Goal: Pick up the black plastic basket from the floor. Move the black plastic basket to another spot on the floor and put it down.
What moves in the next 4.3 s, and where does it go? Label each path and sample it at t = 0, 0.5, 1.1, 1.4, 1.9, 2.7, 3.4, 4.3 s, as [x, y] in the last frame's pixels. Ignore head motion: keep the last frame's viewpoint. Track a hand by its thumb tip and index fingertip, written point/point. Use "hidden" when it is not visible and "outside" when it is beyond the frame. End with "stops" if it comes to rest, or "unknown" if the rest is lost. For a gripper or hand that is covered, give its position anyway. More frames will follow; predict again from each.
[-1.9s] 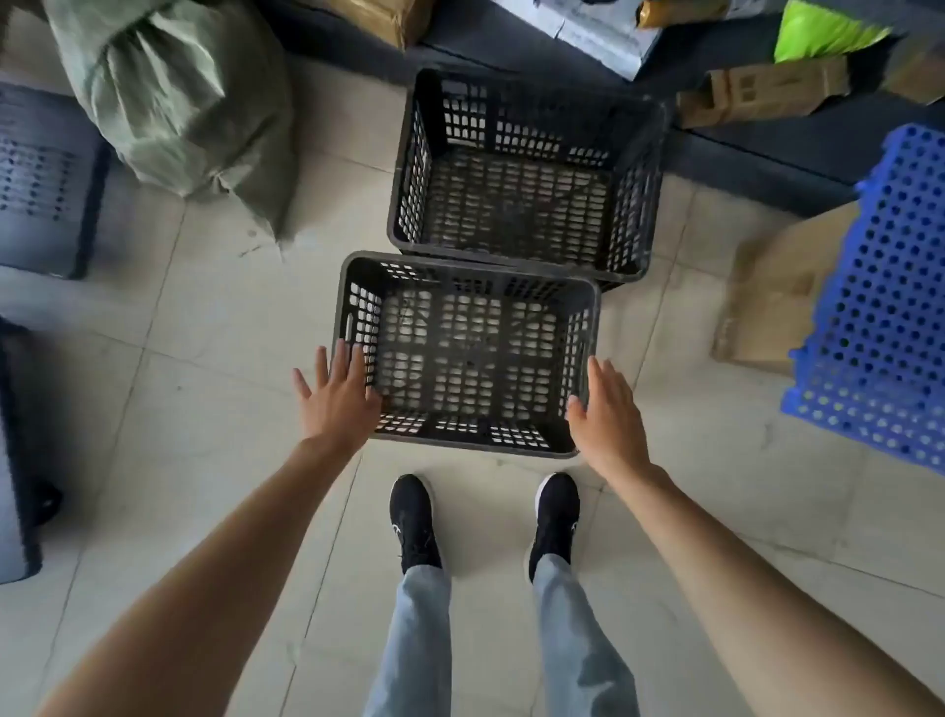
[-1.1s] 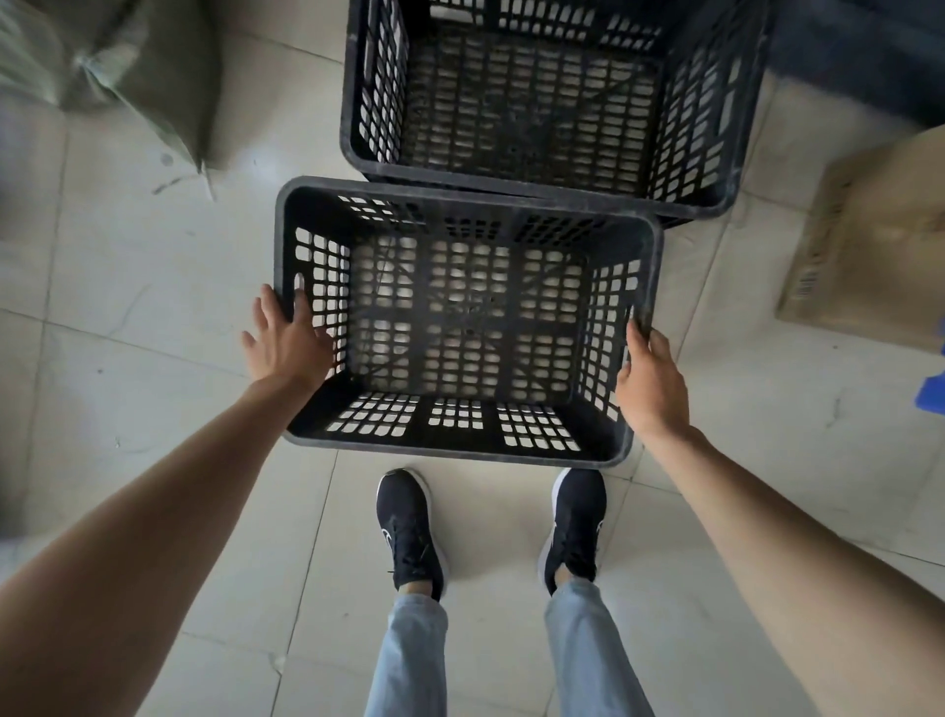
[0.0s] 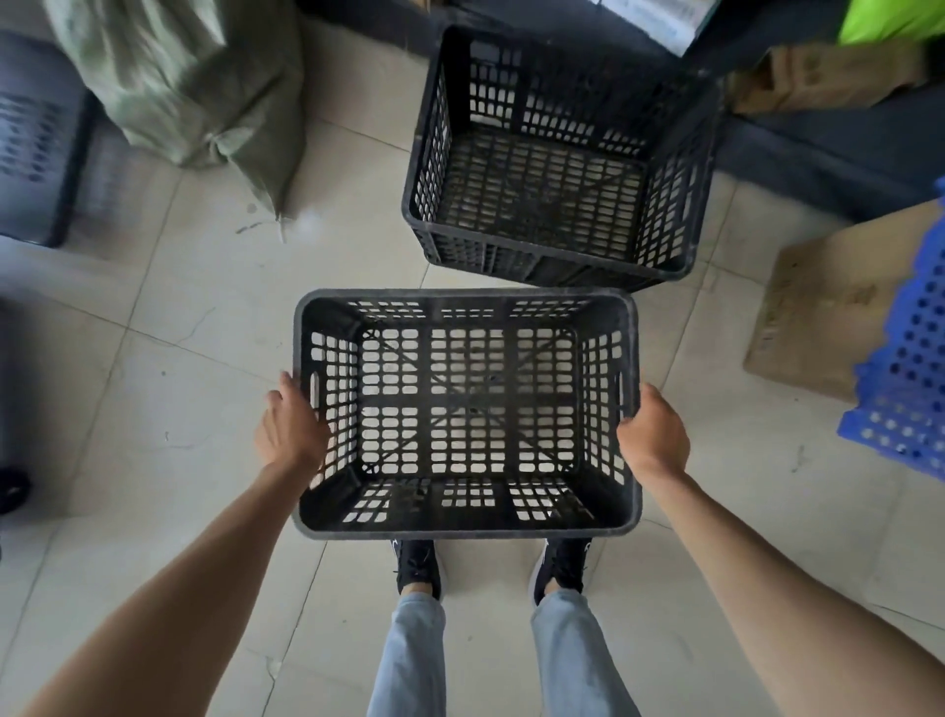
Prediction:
black plastic basket: [467, 411] [420, 518] outside outside outside outside outside outside
left hand: [303, 431]/[286, 385] [244, 543]/[218, 537] outside outside outside outside outside outside
right hand: [633, 418]/[634, 396] [612, 446]/[625, 435] [361, 529]/[371, 510] outside outside outside outside outside

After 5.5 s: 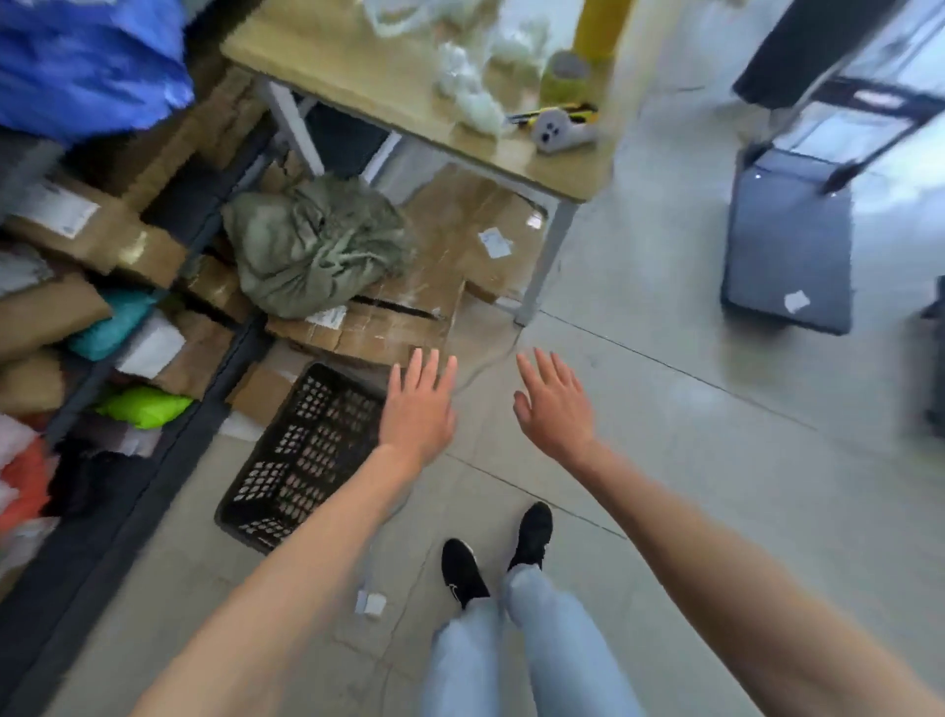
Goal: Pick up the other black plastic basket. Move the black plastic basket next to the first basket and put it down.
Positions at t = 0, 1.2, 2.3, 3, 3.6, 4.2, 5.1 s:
left hand: [453, 403]/[450, 354] outside outside outside outside outside outside
right hand: [520, 395]/[524, 355] outside outside outside outside outside outside

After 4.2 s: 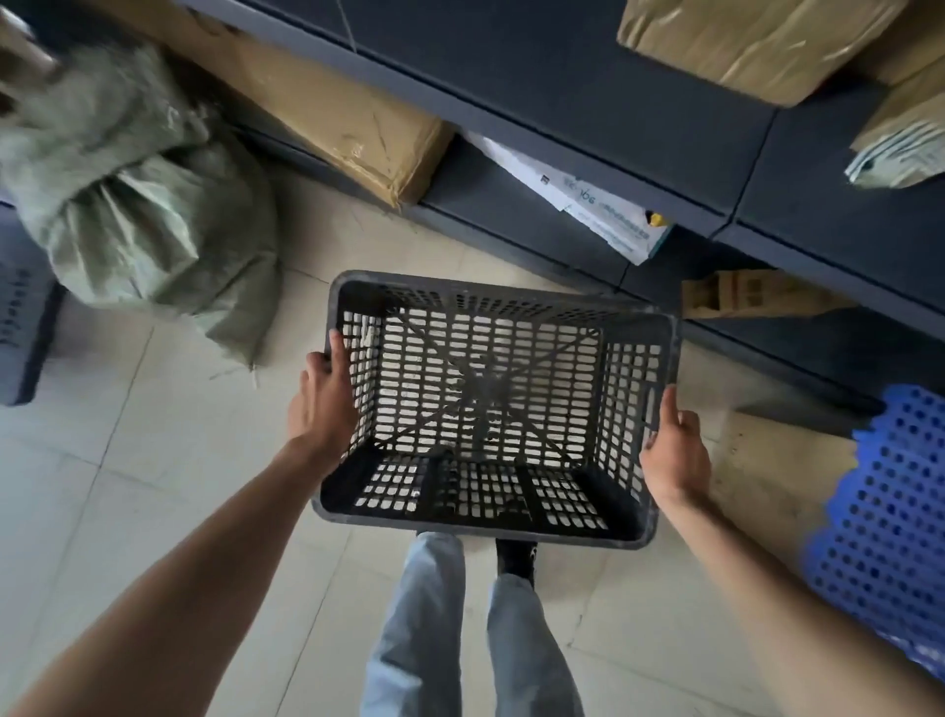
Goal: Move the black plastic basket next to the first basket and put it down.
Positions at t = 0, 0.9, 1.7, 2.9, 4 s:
black plastic basket: [495, 408] outside outside outside outside
left hand: [344, 398]/[332, 329] outside outside outside outside
right hand: [651, 443]/[674, 387] outside outside outside outside

